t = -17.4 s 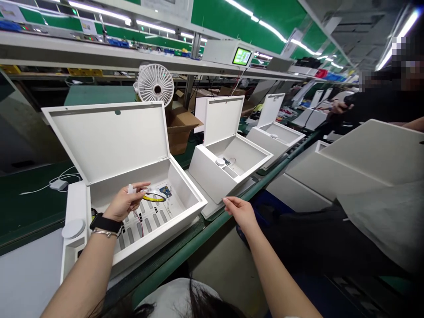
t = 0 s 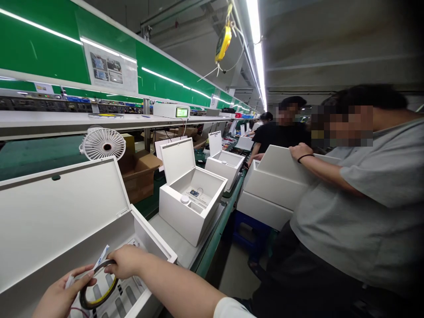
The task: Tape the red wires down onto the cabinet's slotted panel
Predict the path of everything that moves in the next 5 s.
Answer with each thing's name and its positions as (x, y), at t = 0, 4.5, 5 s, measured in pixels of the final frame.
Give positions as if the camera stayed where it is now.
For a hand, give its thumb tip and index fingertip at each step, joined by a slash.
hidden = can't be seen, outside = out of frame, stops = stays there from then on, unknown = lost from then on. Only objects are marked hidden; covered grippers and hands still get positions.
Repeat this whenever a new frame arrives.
black and yellow tape roll: (99, 285) (108, 290) (105, 292)
small white and blue strip: (91, 268) hidden (99, 282)
right hand: (105, 274)/(108, 267) (106, 293)/(104, 281) (105, 292)/(105, 279)

